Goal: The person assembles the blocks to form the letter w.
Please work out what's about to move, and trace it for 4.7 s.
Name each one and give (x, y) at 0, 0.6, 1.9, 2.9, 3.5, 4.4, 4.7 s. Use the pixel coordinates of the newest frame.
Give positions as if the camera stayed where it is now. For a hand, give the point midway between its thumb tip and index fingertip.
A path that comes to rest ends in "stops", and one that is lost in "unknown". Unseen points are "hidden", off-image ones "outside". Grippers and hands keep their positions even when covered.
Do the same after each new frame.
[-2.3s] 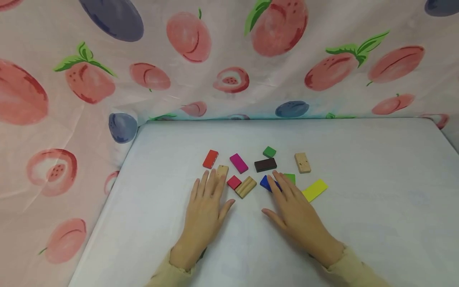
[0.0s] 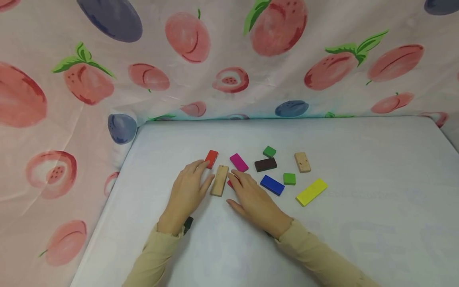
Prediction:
long plain wooden block: (219, 181) (219, 181) (220, 181) (219, 182) (219, 182) (220, 191) (221, 195)
left hand: (213, 170) (212, 167) (214, 161) stops
right hand: (229, 189) (222, 186) (218, 182) (220, 185) (220, 185) (221, 194) (221, 198)

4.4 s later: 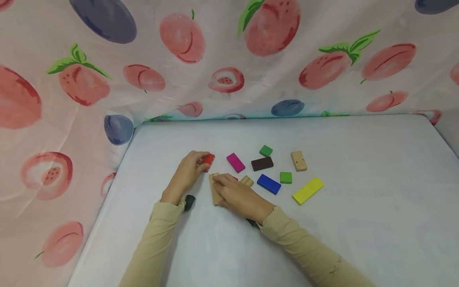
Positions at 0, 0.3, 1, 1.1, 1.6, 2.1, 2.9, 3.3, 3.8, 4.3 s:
red rectangular block: (208, 162) (207, 163) (207, 165) (207, 165) (207, 167) (208, 172) stops
long plain wooden block: (215, 190) (216, 194) (216, 193) (216, 194) (216, 197) stops
left hand: (211, 159) (210, 160) (210, 161) (210, 162) (210, 165) (210, 171) stops

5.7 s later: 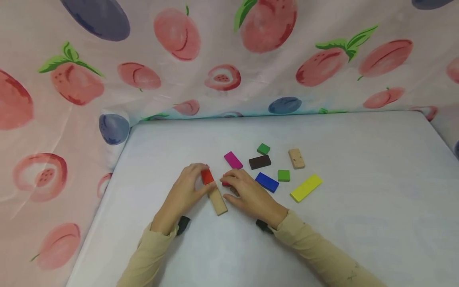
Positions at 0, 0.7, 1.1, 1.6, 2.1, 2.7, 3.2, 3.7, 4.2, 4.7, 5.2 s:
small pink square block: (225, 183) (228, 180) (227, 180) (227, 181) (227, 181) (230, 193) (232, 203) (234, 215) stops
right hand: (224, 190) (227, 181) (227, 182) (226, 182) (225, 183) (230, 195) (232, 205) (233, 217) stops

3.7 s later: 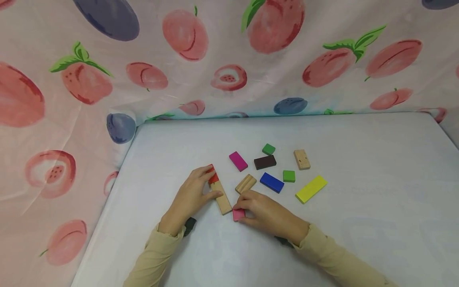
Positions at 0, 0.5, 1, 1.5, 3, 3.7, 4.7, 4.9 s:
striped wooden block: (246, 184) (246, 184) (246, 184) (246, 184) (245, 187) (244, 187) (243, 193) (243, 195)
right hand: (238, 217) (236, 219) (235, 219) (236, 218) (246, 189) (244, 191) (243, 195) (243, 197)

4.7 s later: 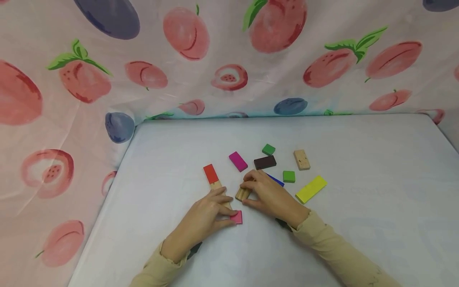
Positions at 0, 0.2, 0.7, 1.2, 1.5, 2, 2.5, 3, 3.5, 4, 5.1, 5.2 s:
left hand: (237, 219) (237, 219) (237, 219) (237, 219) (237, 219) (237, 219) (237, 219) (239, 213) (243, 210) stops
right hand: (243, 196) (243, 197) (242, 203) (242, 205) (242, 205) (242, 206) (242, 205) (244, 193) (243, 180) (242, 172) (238, 161) (237, 160)

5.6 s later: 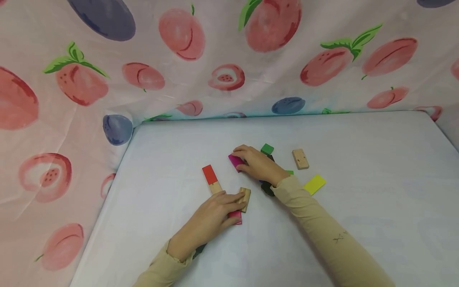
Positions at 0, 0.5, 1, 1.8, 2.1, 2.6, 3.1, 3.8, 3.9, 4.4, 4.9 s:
magenta rectangular block: (237, 162) (240, 163) (241, 163) (243, 167) (244, 169) (244, 170) (245, 173) stops
right hand: (235, 161) (237, 162) (237, 163) (239, 167) (239, 168) (239, 171) (240, 175) (240, 178) stops

